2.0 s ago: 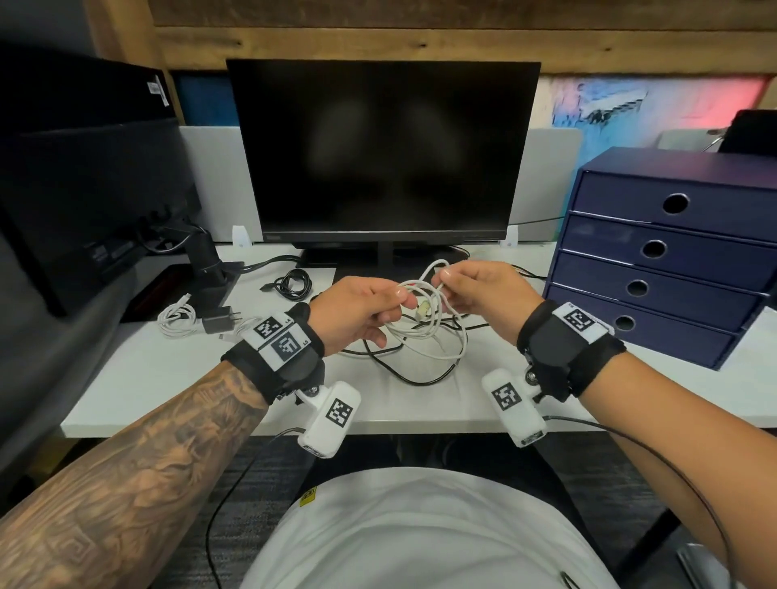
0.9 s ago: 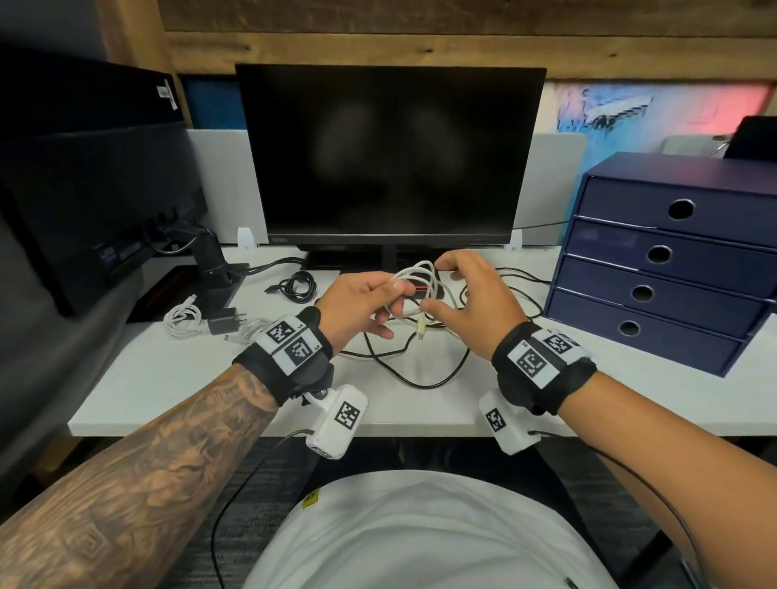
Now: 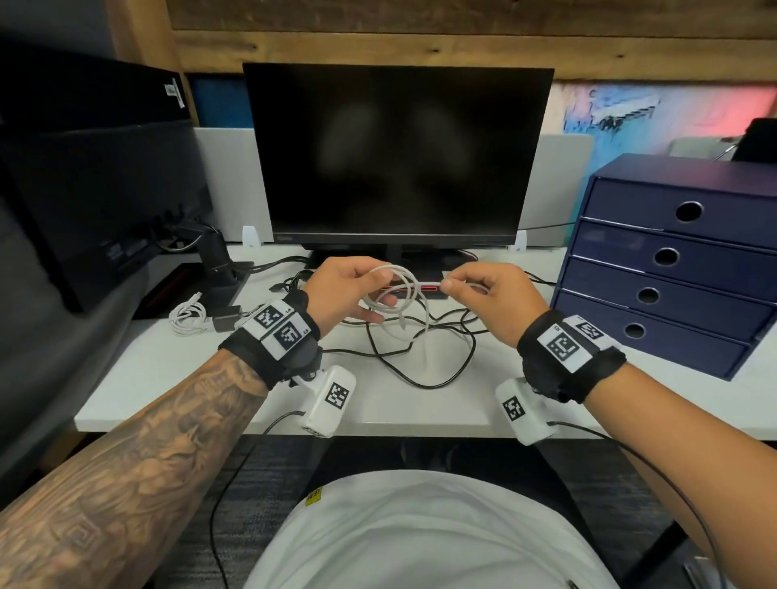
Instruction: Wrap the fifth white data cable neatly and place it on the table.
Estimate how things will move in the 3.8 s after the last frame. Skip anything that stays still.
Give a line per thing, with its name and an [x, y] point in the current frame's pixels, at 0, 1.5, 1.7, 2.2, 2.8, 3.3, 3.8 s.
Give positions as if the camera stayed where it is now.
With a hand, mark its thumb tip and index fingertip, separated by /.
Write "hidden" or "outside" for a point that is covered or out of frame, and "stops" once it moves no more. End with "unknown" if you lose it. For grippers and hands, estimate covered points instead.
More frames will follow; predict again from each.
white data cable: [398, 291] [393, 236] [395, 219] [417, 232] [408, 245] [392, 245] [396, 248]
left hand: [390, 272]/[404, 274] [369, 225]/[389, 226] [373, 202]/[389, 211] [411, 247]/[411, 252] [399, 261]/[401, 257] [379, 259]/[377, 253] [383, 245]/[397, 245]
right hand: [445, 281]/[440, 289] [409, 287]/[428, 269] [414, 251]/[423, 248] [412, 258]/[407, 259] [425, 264]/[421, 262] [446, 252]/[439, 259] [435, 262]/[436, 256]

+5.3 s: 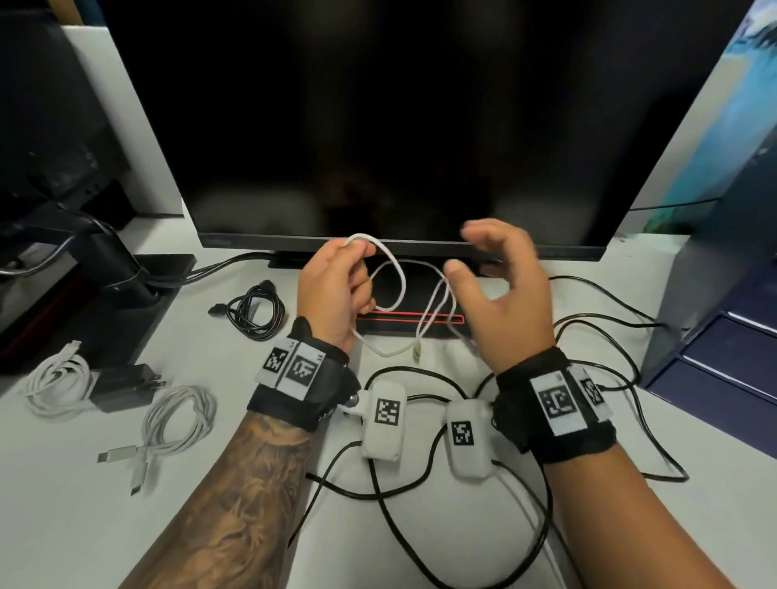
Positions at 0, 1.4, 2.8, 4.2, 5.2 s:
white data cable: [398, 285] [441, 55] [373, 167] [402, 128] [454, 126]
left hand: [361, 245]/[373, 255] [383, 151]/[390, 185] [363, 97]/[390, 94] [374, 69]/[397, 64] [431, 89]/[416, 122]
right hand: [449, 263]/[459, 233] outside [401, 236]/[431, 268] [405, 288]/[415, 322] [495, 158]/[483, 164]

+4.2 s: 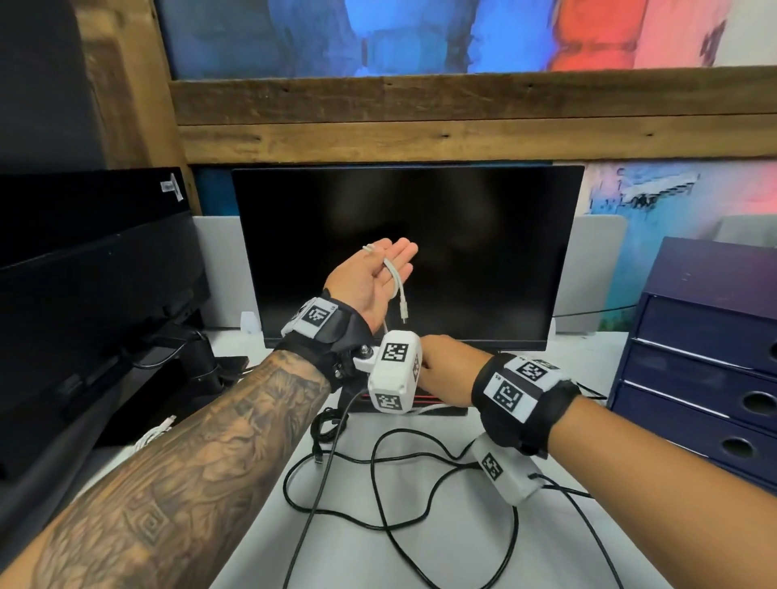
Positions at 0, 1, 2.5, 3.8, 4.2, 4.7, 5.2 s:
white data cable: [395, 277] [418, 277] [391, 300] [409, 324] [414, 321] [418, 322] [420, 318]
left hand: [380, 250]/[392, 245] [403, 266]/[397, 281] [381, 266]/[395, 264] [414, 285]/[433, 321] [413, 281]/[391, 314] [437, 286]/[431, 315] [424, 278]/[415, 306]
right hand: [400, 361]/[405, 379] [443, 289]/[441, 291] [393, 346]/[385, 354] [425, 293]/[416, 293] [413, 301]/[411, 310] [432, 311]/[443, 319] [436, 293]/[429, 305]

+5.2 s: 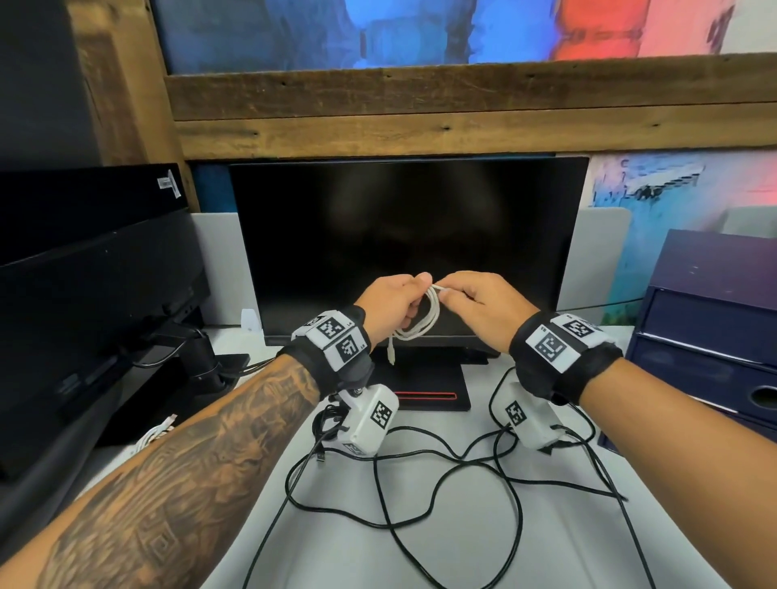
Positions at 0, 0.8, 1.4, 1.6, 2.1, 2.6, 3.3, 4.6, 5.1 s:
white data cable: [421, 315] [421, 317] [401, 312] [387, 320] [411, 316] [379, 297] [403, 311] [395, 326] [402, 316]
left hand: [426, 274]/[417, 302] [426, 276]/[415, 309] [400, 273]/[399, 301] [391, 287]/[385, 306] [420, 276]/[425, 302] [367, 265]/[378, 284] [396, 276]/[406, 298] [394, 294]/[403, 309] [385, 293]/[397, 296]
right hand: [438, 289]/[431, 301] [444, 289]/[428, 308] [432, 318]/[422, 318] [443, 307]/[432, 306] [421, 305]/[411, 302] [431, 332]/[427, 341] [420, 301]/[412, 302] [429, 307]/[428, 306] [402, 329]/[425, 302]

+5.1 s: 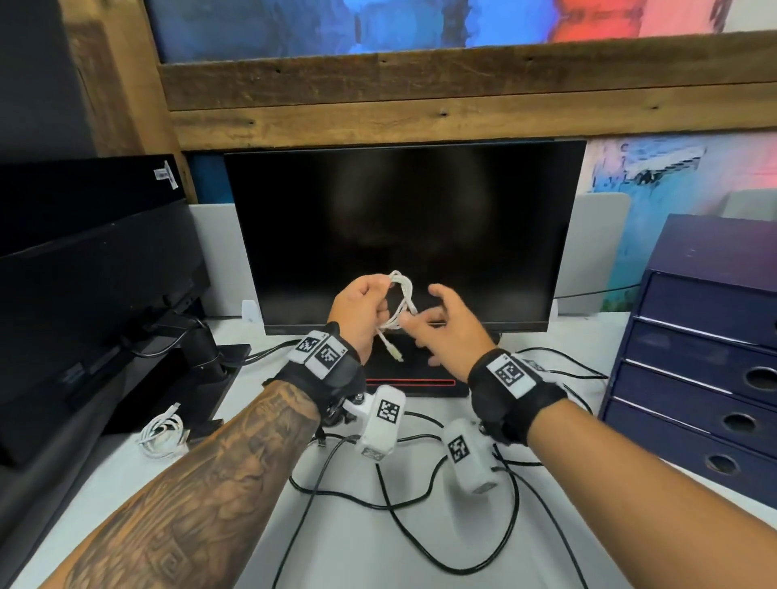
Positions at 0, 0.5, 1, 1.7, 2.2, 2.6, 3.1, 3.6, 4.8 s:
white data cable: [399, 302] [397, 305] [385, 286] [382, 268] [382, 249] [389, 243] [390, 231] [391, 244] [381, 266]
left hand: [383, 280]/[395, 283] [379, 286]/[393, 286] [366, 269]/[383, 271] [377, 272]/[386, 252] [403, 278]/[395, 240] [412, 274]/[400, 246] [411, 260]/[394, 235] [409, 269]/[389, 251] [398, 290]/[381, 277]
right hand: [399, 315]/[422, 289] [407, 317]/[406, 320] [406, 294]/[406, 297] [402, 285]/[401, 277] [406, 272]/[406, 267] [412, 263]/[407, 256] [420, 249]/[423, 241] [415, 267]/[409, 250] [430, 277]/[423, 272]

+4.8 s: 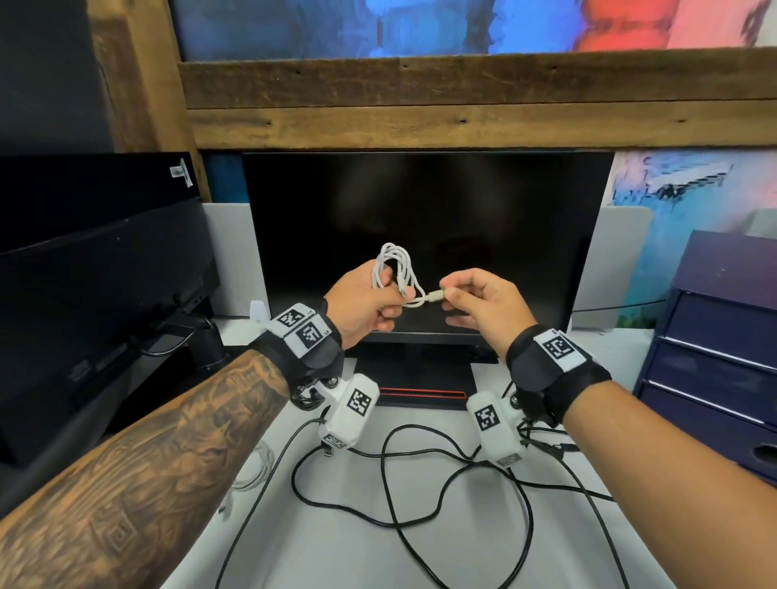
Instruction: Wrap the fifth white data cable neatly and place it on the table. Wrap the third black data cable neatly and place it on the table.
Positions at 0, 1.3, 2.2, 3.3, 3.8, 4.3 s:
white data cable: [398, 274] [383, 287] [342, 323] [255, 412] stops
left hand: [413, 300]/[396, 285] [377, 269]/[382, 275] [341, 310]/[342, 310] [272, 354]/[263, 364] [367, 399]/[372, 405] [349, 412]/[327, 413]
right hand: [447, 287]/[439, 282] [415, 294]/[424, 309] [355, 316]/[351, 319] [306, 382]/[304, 387] [440, 431]/[440, 427] [444, 425]/[454, 442]

